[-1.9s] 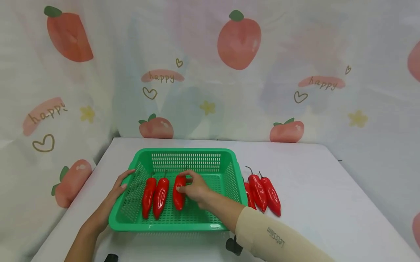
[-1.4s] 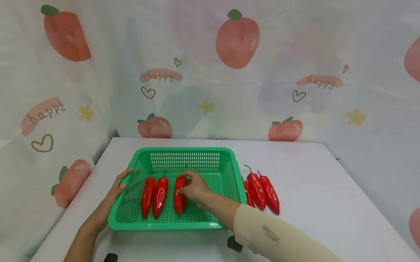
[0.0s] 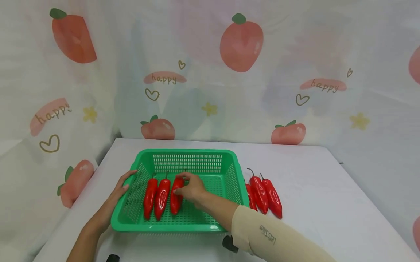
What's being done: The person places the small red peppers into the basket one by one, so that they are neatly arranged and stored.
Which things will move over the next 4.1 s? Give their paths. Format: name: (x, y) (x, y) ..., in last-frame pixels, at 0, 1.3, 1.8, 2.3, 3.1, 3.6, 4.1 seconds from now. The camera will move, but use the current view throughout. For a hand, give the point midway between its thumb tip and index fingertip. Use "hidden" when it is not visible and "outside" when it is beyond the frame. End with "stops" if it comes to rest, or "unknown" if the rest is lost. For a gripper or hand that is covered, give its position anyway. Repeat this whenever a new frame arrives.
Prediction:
right hand: (183, 185) (185, 182) (196, 177) (222, 169) (252, 169) (267, 172) (278, 177)

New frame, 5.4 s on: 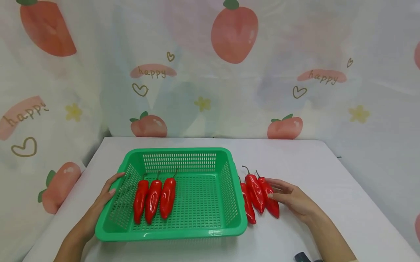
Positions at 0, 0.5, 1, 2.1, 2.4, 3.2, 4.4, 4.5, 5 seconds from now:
red pepper: (270, 198) (270, 197) (271, 198) (272, 194) (274, 190) (266, 187) (225, 193) (221, 193) (198, 194)
right hand: (273, 186) (270, 190) (269, 192) (274, 183) (277, 177) (271, 170) (237, 168) (233, 168) (208, 175)

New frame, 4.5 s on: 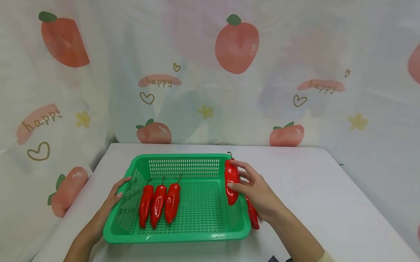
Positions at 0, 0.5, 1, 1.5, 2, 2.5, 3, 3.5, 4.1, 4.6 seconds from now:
red pepper: (232, 183) (209, 189) (196, 190) (187, 193) (186, 200) stops
right hand: (237, 172) (212, 179) (200, 181) (192, 186) (190, 194) (188, 195) (189, 197) (189, 197) (189, 195) (188, 189)

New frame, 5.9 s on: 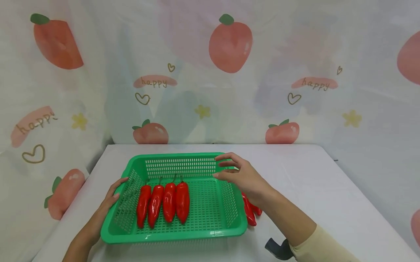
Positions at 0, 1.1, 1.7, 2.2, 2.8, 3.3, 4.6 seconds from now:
red pepper: (257, 209) (257, 209) (257, 209) (255, 191) (257, 191) (257, 187) (249, 176)
right hand: (223, 167) (264, 171) (262, 181) (257, 186) (258, 189) (260, 184) (257, 171)

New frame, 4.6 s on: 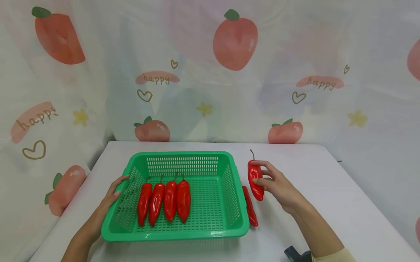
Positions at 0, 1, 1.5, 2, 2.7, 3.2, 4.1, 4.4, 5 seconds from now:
red pepper: (256, 180) (216, 181) (208, 183) (203, 186) (199, 186) (199, 191) (197, 197) stops
right hand: (260, 171) (221, 171) (212, 173) (206, 176) (203, 178) (203, 182) (201, 189) stops

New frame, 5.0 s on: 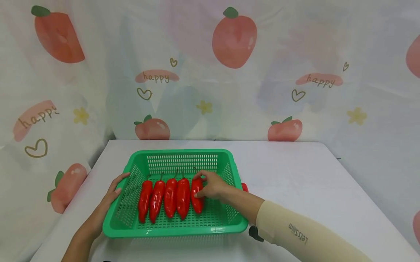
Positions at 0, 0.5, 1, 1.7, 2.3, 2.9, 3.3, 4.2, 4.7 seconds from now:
right hand: (202, 188) (202, 187) (202, 181) (200, 181) (207, 178) (223, 173) (236, 173) (256, 184) (249, 192)

